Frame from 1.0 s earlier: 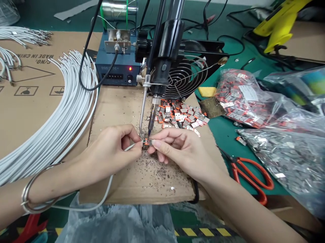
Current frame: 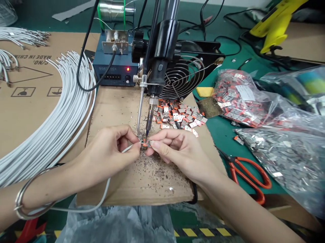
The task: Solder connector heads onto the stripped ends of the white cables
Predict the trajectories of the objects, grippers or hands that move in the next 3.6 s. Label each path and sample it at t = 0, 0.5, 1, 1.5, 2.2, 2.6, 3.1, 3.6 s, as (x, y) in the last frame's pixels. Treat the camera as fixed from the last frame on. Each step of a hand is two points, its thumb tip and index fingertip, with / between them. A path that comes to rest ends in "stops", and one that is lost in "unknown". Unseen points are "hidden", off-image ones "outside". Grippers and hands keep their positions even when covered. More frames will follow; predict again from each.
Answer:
white cable: (108, 184) (108, 184) (108, 184) (109, 183) (109, 184) (110, 183) (111, 184) (114, 211)
orange and silver USB connector: (147, 144) (146, 143) (148, 143) (146, 143) (148, 144) (149, 144) (149, 145) (159, 164)
left hand: (139, 146)/(137, 150) (138, 146)/(136, 150) (140, 146)/(137, 150) (137, 147)/(136, 151) (140, 146)/(137, 152) (139, 146)/(138, 152) (139, 147)/(139, 153) (152, 170)/(147, 171)
right hand: (147, 144)/(148, 145) (146, 145)/(149, 145) (148, 143)/(148, 143) (145, 144)/(148, 143) (147, 144)/(149, 146) (148, 145)/(150, 146) (148, 145)/(150, 146) (160, 163)/(161, 166)

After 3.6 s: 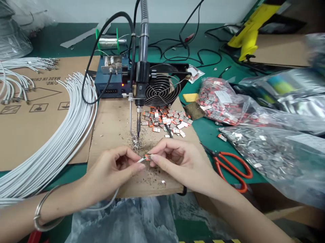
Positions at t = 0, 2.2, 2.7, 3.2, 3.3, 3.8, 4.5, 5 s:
white cable: hidden (36, 162) (13, 155) hidden outside outside outside outside
left hand: (144, 163)/(141, 166) (34, 155)/(39, 155) (17, 154)/(23, 149) unknown

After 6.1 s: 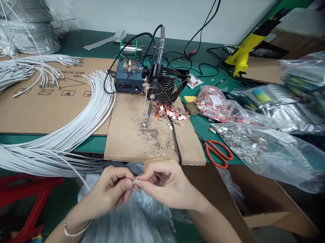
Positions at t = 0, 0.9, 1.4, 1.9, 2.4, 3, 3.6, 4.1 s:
white cable: (80, 176) (84, 170) (85, 174) (90, 170) (83, 152) (119, 147) (122, 140) (123, 138)
orange and silver USB connector: hidden hidden hidden hidden (188, 120) (176, 122) (151, 120) (152, 120)
left hand: (137, 178)/(130, 195) (133, 175)/(139, 177) (138, 172)/(140, 180) (139, 174)/(142, 179) (120, 158)/(120, 161) (144, 125)/(143, 128) (147, 123)/(149, 126) (147, 123)/(149, 127)
right hand: (137, 182)/(142, 191) (140, 172)/(139, 175) (140, 167)/(143, 175) (142, 168)/(149, 174) (186, 126)/(183, 126) (174, 124)/(174, 123) (149, 119)/(151, 121) (150, 120)/(152, 121)

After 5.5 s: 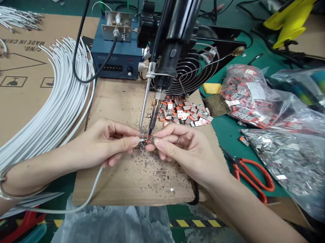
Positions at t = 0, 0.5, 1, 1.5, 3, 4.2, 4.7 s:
left hand: (141, 141)/(134, 154) (140, 143)/(142, 147) (141, 142)/(142, 151) (141, 144)/(141, 151) (141, 143)/(142, 149) (140, 144)/(138, 150) (142, 144)/(141, 150)
right hand: (151, 143)/(156, 141) (146, 142)/(151, 141) (150, 141)/(153, 141) (147, 144)/(152, 141) (149, 141)/(149, 139) (148, 143)/(149, 141) (150, 144)/(151, 143)

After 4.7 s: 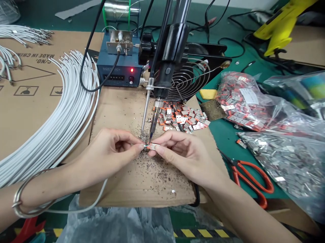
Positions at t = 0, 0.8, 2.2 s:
right hand: (152, 147)/(153, 146) (143, 153)/(149, 147) (152, 148)/(154, 147)

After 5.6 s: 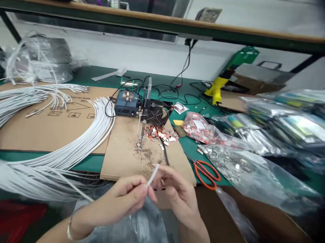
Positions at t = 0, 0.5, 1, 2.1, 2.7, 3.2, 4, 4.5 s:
white cable: (81, 193) (71, 196) (83, 189) (75, 189) (76, 188) (78, 189) (80, 180) (97, 188)
left hand: (152, 186)/(153, 204) (139, 202)/(138, 206) (134, 198)/(136, 206) (129, 199)/(122, 217) (126, 191)/(128, 200) (131, 190)/(129, 200) (130, 185)/(125, 193) (116, 162)/(114, 163)
right hand: (157, 182)/(149, 167) (138, 184)/(140, 190) (137, 193)/(139, 199) (127, 202)/(130, 209) (126, 193)/(128, 192) (133, 185)/(138, 194) (144, 168)/(149, 175) (167, 144)/(168, 145)

